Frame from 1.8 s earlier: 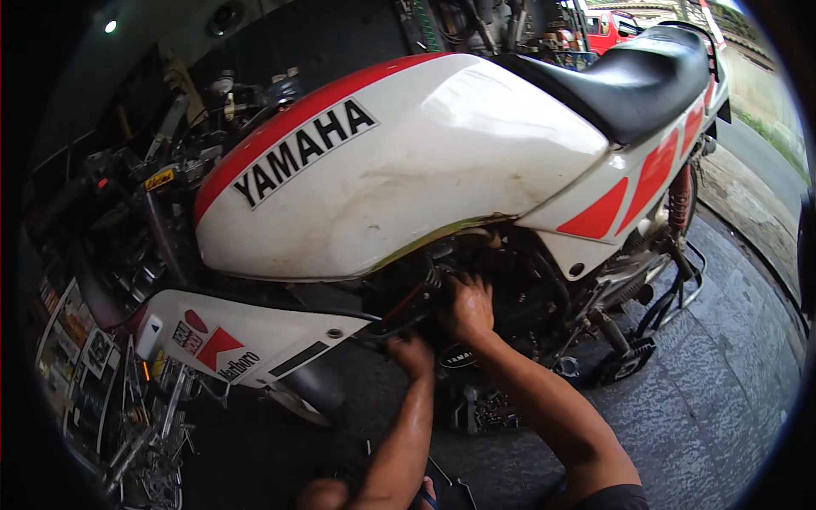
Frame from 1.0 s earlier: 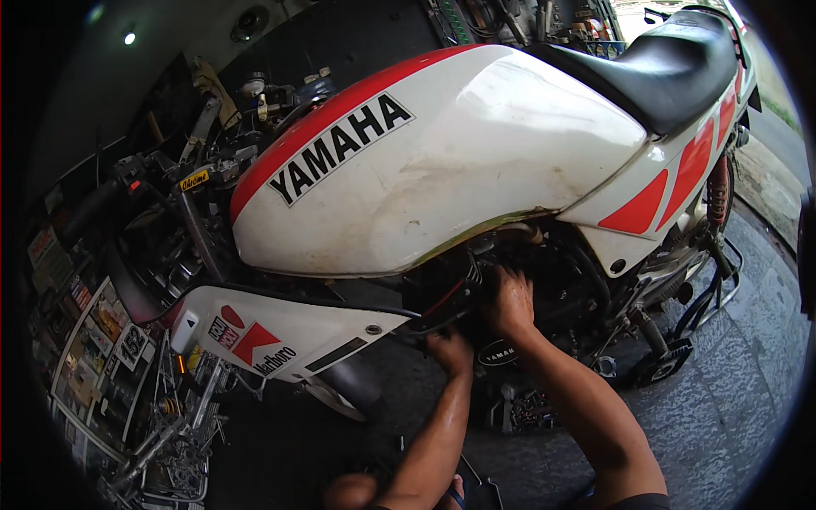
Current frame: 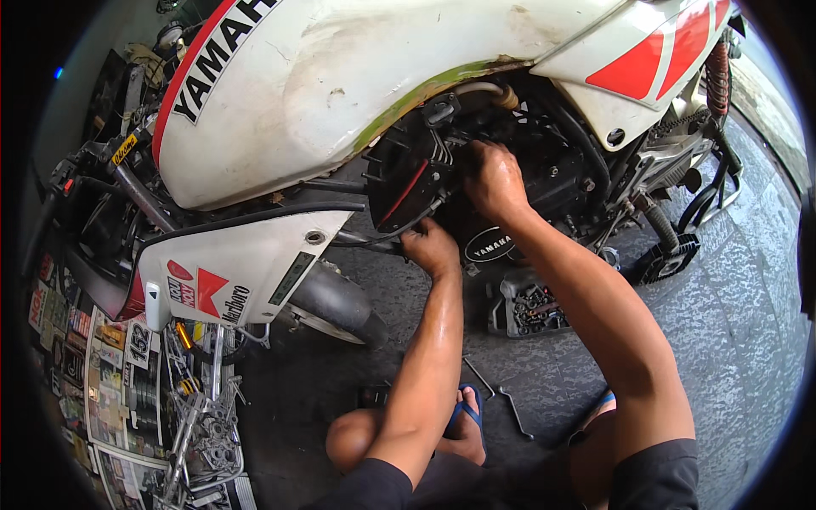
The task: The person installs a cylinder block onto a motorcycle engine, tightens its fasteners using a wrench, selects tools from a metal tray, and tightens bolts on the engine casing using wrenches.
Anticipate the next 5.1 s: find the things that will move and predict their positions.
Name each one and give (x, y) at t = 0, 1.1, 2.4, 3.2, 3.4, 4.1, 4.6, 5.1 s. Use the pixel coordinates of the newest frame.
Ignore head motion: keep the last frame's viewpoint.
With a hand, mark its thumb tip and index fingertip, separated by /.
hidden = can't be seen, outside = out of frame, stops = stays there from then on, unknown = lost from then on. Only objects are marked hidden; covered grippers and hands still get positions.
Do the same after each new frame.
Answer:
silver offset ring wrench: (514, 412) (514, 412) (514, 412) (514, 412) (514, 412) (472, 310) (439, 256) (467, 248)
left hand: (421, 213)/(413, 206) (417, 216)/(411, 209) (415, 216)/(411, 209) (414, 215)/(410, 215) (422, 204)/(419, 204) (431, 257)/(411, 227) (421, 229)/(399, 216) (417, 228)/(404, 220)
right hand: (465, 173)/(466, 153) (463, 178)/(468, 148) (456, 177)/(464, 154) (483, 284)/(488, 262) (541, 314)/(553, 304) (468, 330)/(476, 329) (419, 265)/(420, 270) (446, 252)/(452, 260)

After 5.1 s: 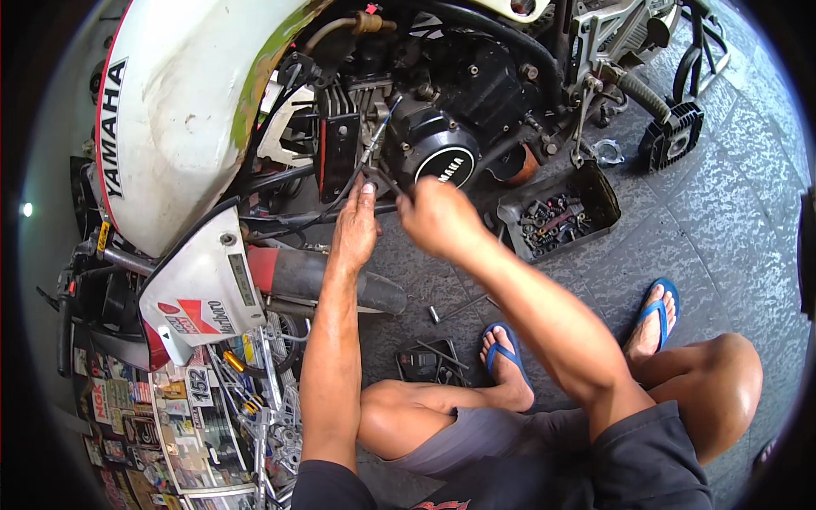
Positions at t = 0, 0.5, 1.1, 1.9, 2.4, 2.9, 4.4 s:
silver offset ring wrench: (395, 190) (395, 206) (454, 296) (380, 197) (375, 212) (388, 192) (392, 195)
left hand: (365, 186)/(360, 182) (364, 203)/(353, 186) (360, 198)/(357, 183) (355, 198)/(349, 182) (351, 189)/(352, 180) stops
right hand: (398, 199)/(413, 205) (413, 216)/(416, 201) (439, 291)/(454, 295) (381, 216)/(390, 215) (372, 244)/(382, 244) (393, 201)/(411, 209) (389, 208)/(406, 216)

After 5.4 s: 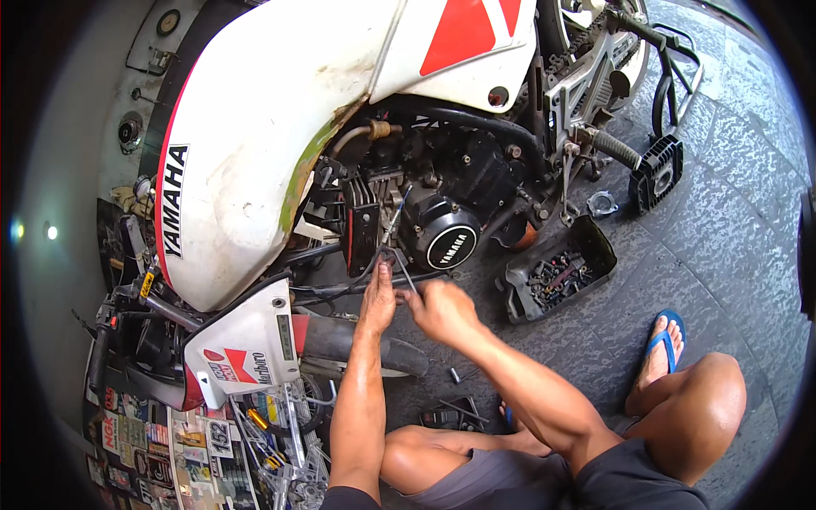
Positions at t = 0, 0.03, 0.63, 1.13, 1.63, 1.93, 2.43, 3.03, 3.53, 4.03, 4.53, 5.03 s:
silver offset ring wrench: (408, 277) (408, 270) (402, 286) (414, 285) (403, 288) (414, 254) (407, 286) (413, 285) (409, 267) (407, 286) (415, 268) (415, 240)
right hand: (411, 292)/(425, 297) (411, 280)/(427, 286) (408, 311)/(420, 314) (421, 313)/(433, 313) (412, 320)/(421, 316) (420, 250)/(431, 264) (418, 322)/(422, 316) (428, 303)/(429, 301) (420, 280)/(433, 284) (420, 323)/(420, 313) (431, 273)/(435, 286) (427, 229)/(439, 252)

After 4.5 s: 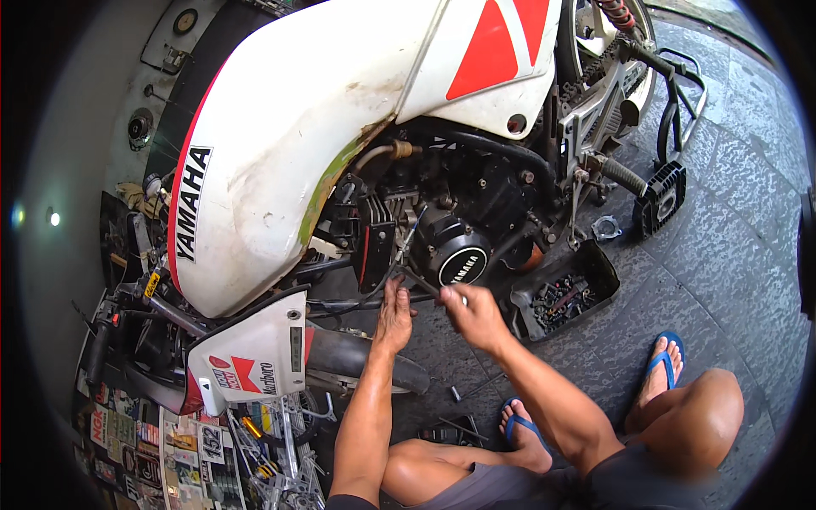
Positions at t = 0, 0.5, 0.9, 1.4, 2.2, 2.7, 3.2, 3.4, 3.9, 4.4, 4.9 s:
silver offset ring wrench: (426, 286) (428, 259) (415, 307) (427, 275) (424, 298) (429, 268) (420, 300) (416, 296) (417, 304) (430, 277) (420, 279)
right hand: (442, 292)/(445, 304) (441, 249)/(451, 272) (426, 338)/(431, 335) (448, 262)/(451, 277) (440, 314)/(440, 320) (451, 250)/(450, 274) (429, 332)/(439, 328) (425, 317)/(434, 322) (426, 333)/(434, 335) (446, 271)/(446, 291) (428, 287)/(435, 301)

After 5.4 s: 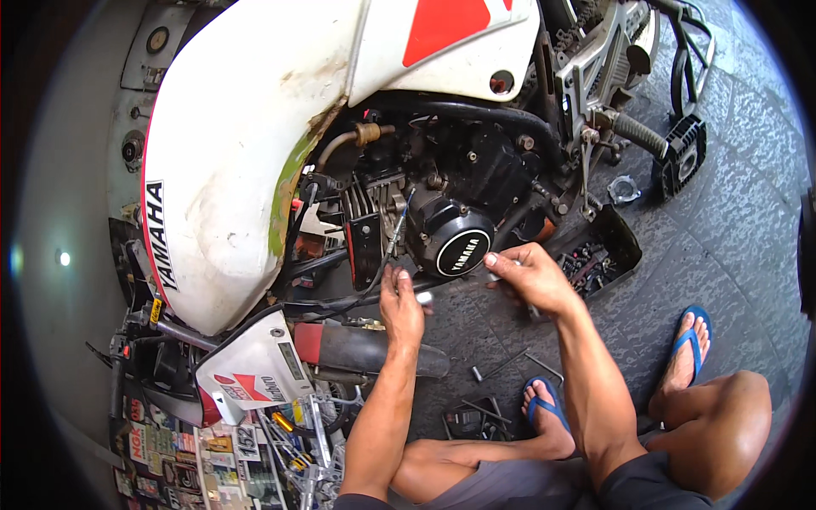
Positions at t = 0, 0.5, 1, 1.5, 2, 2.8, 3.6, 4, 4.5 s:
silver offset ring wrench: (456, 279) (572, 317) (596, 322) (585, 339) (592, 340) (590, 342) stops
left hand: (409, 270)/(397, 263) (400, 254)/(397, 254) (402, 252)/(397, 248) stops
right hand: (490, 257)/(495, 282) (555, 312)/(566, 328) (583, 313)/(592, 328) (596, 323)/(597, 336) (592, 331)/(593, 344) stops

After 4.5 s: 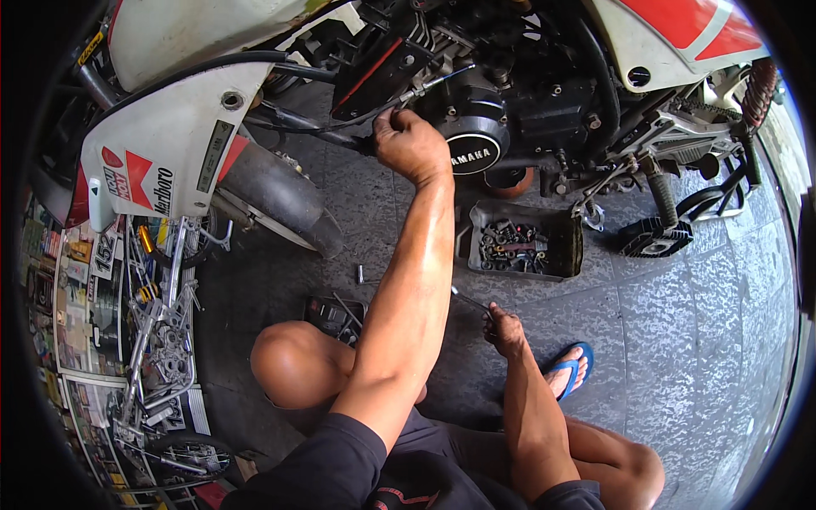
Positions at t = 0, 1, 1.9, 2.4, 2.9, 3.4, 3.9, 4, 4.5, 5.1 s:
silver offset ring wrench: (478, 305) (475, 298) (475, 298) (475, 296) (467, 292) (414, 273) (423, 303) stops
left hand: (397, 115)/(394, 106) (389, 109)/(388, 105) (381, 105)/(380, 99) (375, 103)/(375, 103) (529, 254)/(518, 245) (355, 280)/(350, 273) (323, 336)/(323, 340) (333, 343)/(333, 343) (364, 348)/(358, 339) (355, 335)/(352, 333)
right hand: (494, 301)/(487, 316) (490, 296)/(483, 310) (488, 295)/(481, 309) (487, 294)/(480, 309) (480, 301)/(474, 306) (420, 293)/(428, 278) (515, 283)/(514, 277) (528, 282)/(528, 278) (505, 312)/(506, 308) (483, 322)/(491, 322)

